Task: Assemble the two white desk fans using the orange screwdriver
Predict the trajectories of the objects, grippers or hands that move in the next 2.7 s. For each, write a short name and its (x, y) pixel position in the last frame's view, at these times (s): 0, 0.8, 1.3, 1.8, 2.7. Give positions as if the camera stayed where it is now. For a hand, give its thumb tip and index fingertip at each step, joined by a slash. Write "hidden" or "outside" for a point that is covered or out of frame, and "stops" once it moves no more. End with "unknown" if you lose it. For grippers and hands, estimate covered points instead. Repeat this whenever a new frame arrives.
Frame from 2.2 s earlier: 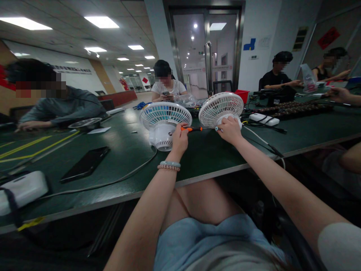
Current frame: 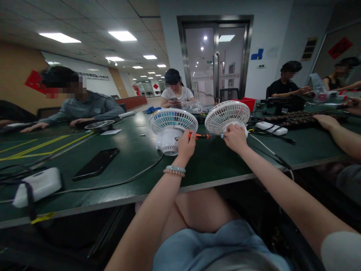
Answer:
left hand: (194, 133)/(195, 136) (194, 132)/(195, 137) (194, 137)/(193, 131) (197, 131)/(197, 134) (200, 145)/(199, 143)

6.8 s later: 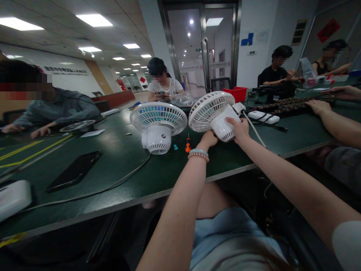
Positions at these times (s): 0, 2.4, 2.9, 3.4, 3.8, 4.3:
left hand: (219, 140)/(221, 135) (217, 134)/(219, 134) (219, 132)/(218, 137) (219, 132)/(217, 133) (204, 137)/(206, 134) (157, 133)/(161, 123)

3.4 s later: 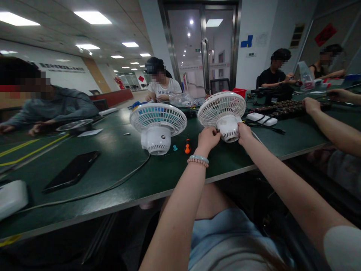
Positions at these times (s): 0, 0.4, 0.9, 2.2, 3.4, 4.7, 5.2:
small teal knob: (175, 148) (175, 148) (175, 148) hidden (176, 156) (163, 136) (167, 141)
left hand: (218, 134)/(217, 134) (204, 138)/(206, 135) (157, 134)/(161, 125) (123, 163)/(118, 155) (155, 137)/(130, 123) (161, 141)/(133, 127) (162, 141)/(134, 126)

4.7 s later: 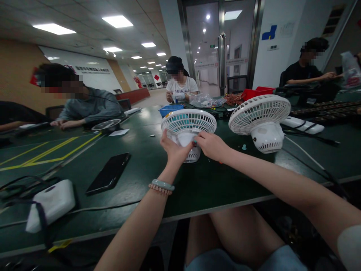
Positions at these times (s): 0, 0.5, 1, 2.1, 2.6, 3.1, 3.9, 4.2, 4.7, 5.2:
small teal knob: (195, 139) (200, 145) stops
left hand: (192, 144)/(166, 129) (193, 144)/(167, 128) (193, 143)/(166, 128) (197, 149)/(199, 138) (198, 147)/(199, 138) (198, 146)/(199, 140) stops
right hand: (201, 143)/(197, 143) (202, 148)/(200, 145) (200, 147)/(198, 144) (200, 145)/(197, 143) (199, 144)/(198, 142) (200, 145)/(200, 143) (201, 145)/(198, 143) (201, 145)/(197, 143) (201, 146)/(198, 144) (210, 161)/(204, 160)

